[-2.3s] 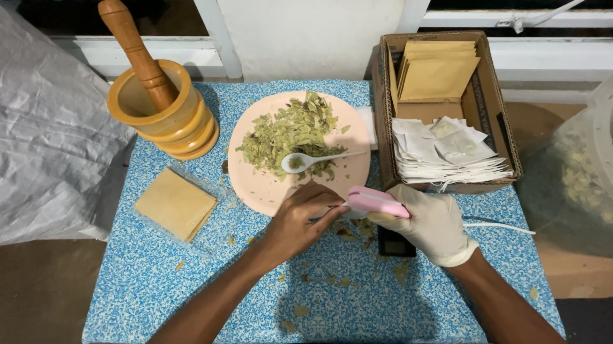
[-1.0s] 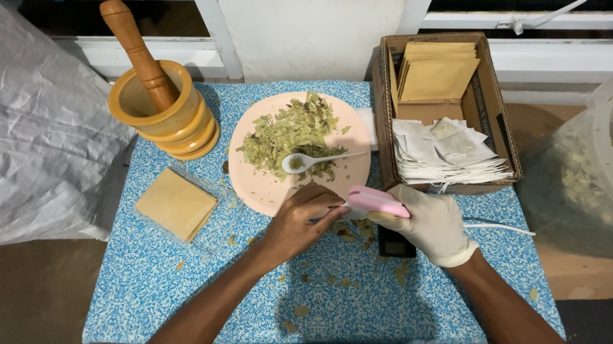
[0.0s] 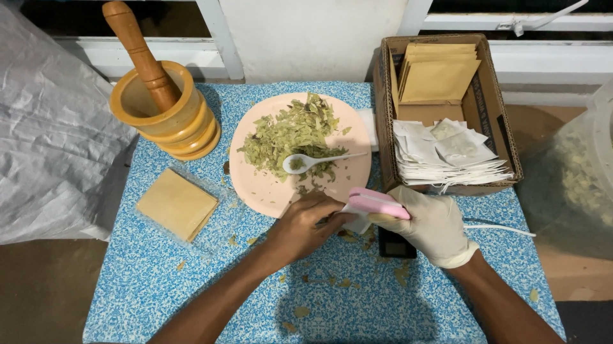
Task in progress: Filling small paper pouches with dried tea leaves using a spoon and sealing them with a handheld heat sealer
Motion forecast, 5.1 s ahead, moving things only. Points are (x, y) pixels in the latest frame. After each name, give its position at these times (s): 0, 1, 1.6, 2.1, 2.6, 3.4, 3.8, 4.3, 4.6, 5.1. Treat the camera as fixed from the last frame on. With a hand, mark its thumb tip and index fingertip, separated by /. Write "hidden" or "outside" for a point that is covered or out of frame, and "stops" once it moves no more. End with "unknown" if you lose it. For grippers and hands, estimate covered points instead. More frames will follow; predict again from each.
pink handheld heat sealer: (387, 205) (436, 230) (461, 241) (481, 249) stops
white filled tea bag: (354, 217) (350, 197) (351, 197) (344, 187) (346, 195) (338, 207) (336, 204) (298, 167) (288, 161) (290, 160)
left hand: (348, 215)/(350, 210) (335, 200)/(334, 192) (337, 201)/(335, 191) (331, 190)/(328, 184) (337, 206)/(328, 172) (342, 221)/(341, 216) (337, 216)/(339, 214) (299, 179)/(297, 180) (292, 173)/(290, 173) (294, 173)/(291, 174)
right hand: (375, 211)/(391, 204) (414, 250)/(438, 204) (437, 254)/(466, 207) (337, 199)/(339, 178) (359, 200)/(351, 196) (341, 208)/(336, 203) (342, 212)/(336, 204) (293, 249)/(295, 243) (265, 241)/(262, 251) (258, 236)/(255, 242)

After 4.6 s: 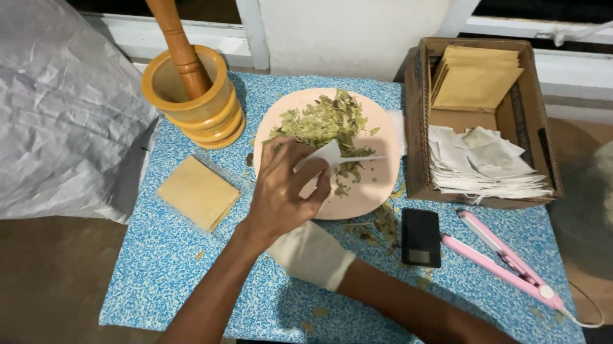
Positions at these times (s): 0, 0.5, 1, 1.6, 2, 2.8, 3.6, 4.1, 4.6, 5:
white filled tea bag: (324, 159) (326, 157) (321, 154) (322, 152) (321, 146) (343, 165) (354, 185) (360, 183) (363, 190) (365, 191)
brown paper pouch: (198, 192) (196, 189) (198, 190) (234, 208) (321, 205) (380, 211) (378, 215) (368, 224) (367, 228) (367, 232)
left hand: (327, 171)/(325, 172) (329, 171)/(326, 172) (322, 166)/(321, 167) (321, 164)/(320, 164) (318, 159)/(320, 157) (343, 178)/(343, 176) (360, 197)/(358, 197) (361, 197)/(362, 195) (365, 203)/(363, 202) (366, 204)/(360, 204)
right hand: (288, 237)/(284, 247) (279, 231)/(275, 237) (278, 222)/(277, 227) (279, 232)/(280, 235) (337, 206)/(335, 198) (399, 186)/(394, 173) (385, 199)/(383, 188) (380, 200)/(378, 190) (379, 202)/(375, 197) (378, 202)/(373, 192)

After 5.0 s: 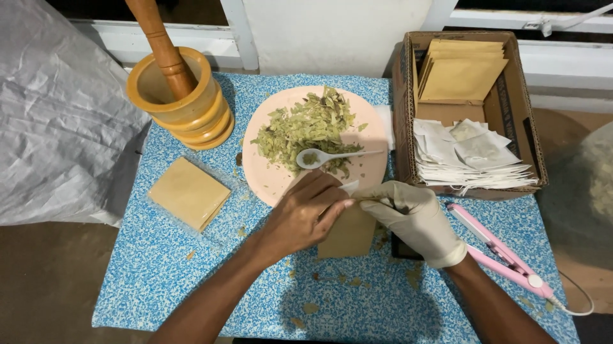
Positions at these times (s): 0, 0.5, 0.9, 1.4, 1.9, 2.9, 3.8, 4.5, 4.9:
white filled tea bag: (348, 188) (353, 195) (352, 196) (353, 197) (355, 201) (320, 189) (317, 200) (315, 182) (299, 148)
brown paper pouch: (348, 229) (348, 234) (347, 238) (347, 240) (348, 238) (339, 170) (326, 167) (345, 150) (351, 157)
left hand: (349, 201)/(344, 202) (353, 208)/(353, 208) (351, 212)/(356, 210) (351, 213)/(358, 211) (353, 215)/(351, 215) (350, 186)/(326, 182) (336, 185)/(335, 191) (332, 180)/(325, 182) (310, 163)/(309, 161)
right hand: (362, 199)/(357, 190) (369, 206)/(364, 210) (363, 207)/(351, 204) (367, 211)/(358, 208) (373, 211)/(365, 209) (354, 185)/(364, 188) (350, 186)/(346, 178) (379, 170)/(376, 163) (396, 173)/(395, 162)

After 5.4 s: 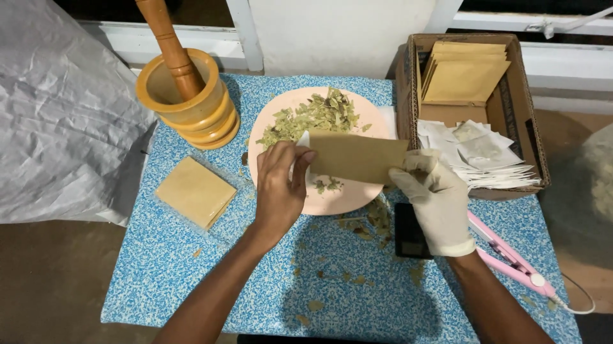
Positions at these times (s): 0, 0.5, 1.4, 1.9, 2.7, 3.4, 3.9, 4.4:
white filled tea bag: (303, 144) (305, 145) (297, 140) (291, 158) (298, 158) (304, 158) (310, 154) (309, 155)
brown paper pouch: (357, 158) (358, 156) (352, 143) (349, 168) (354, 165) (360, 170) (361, 169) (354, 181)
left hand: (309, 156)/(313, 157) (312, 155)/(315, 157) (304, 145)/(311, 144) (296, 162)/(307, 164) (305, 165)/(312, 166) (310, 166)/(314, 169) (310, 167)/(315, 170) (306, 165)/(313, 164)
right hand: (393, 167)/(403, 166) (391, 170)/(400, 159) (384, 145)/(395, 137) (376, 180)/(392, 171) (382, 177)/(398, 170) (385, 173)/(383, 166) (374, 188)/(370, 170) (372, 187)/(358, 179)

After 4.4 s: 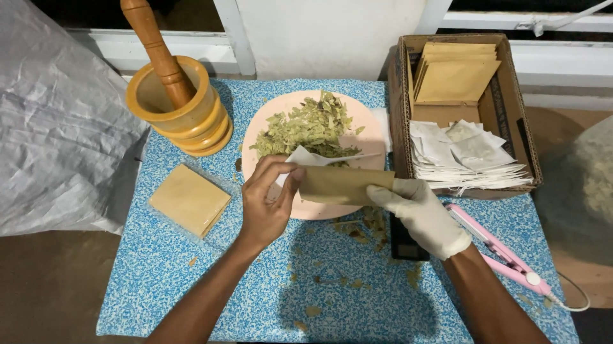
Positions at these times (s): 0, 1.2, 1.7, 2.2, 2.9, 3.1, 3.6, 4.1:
white filled tea bag: (301, 161) (297, 164) (278, 132) (351, 178) (338, 174) (336, 170) (354, 191) (382, 173)
brown paper pouch: (346, 186) (355, 170) (340, 188) (334, 219) (323, 210) (320, 205) (338, 225) (321, 198)
left hand: (298, 171)/(304, 170) (307, 177)/(308, 178) (303, 171)/(292, 142) (349, 255)/(352, 180) (345, 226)/(337, 178) (342, 219)/(333, 174) (350, 245)/(355, 196) (342, 212)/(325, 168)
right hand: (364, 192)/(350, 184) (379, 199)/(362, 178) (362, 213)/(341, 189) (313, 267)/(290, 208) (337, 259)/(326, 200) (356, 206)/(344, 194) (351, 195)/(360, 176) (368, 183)/(387, 155)

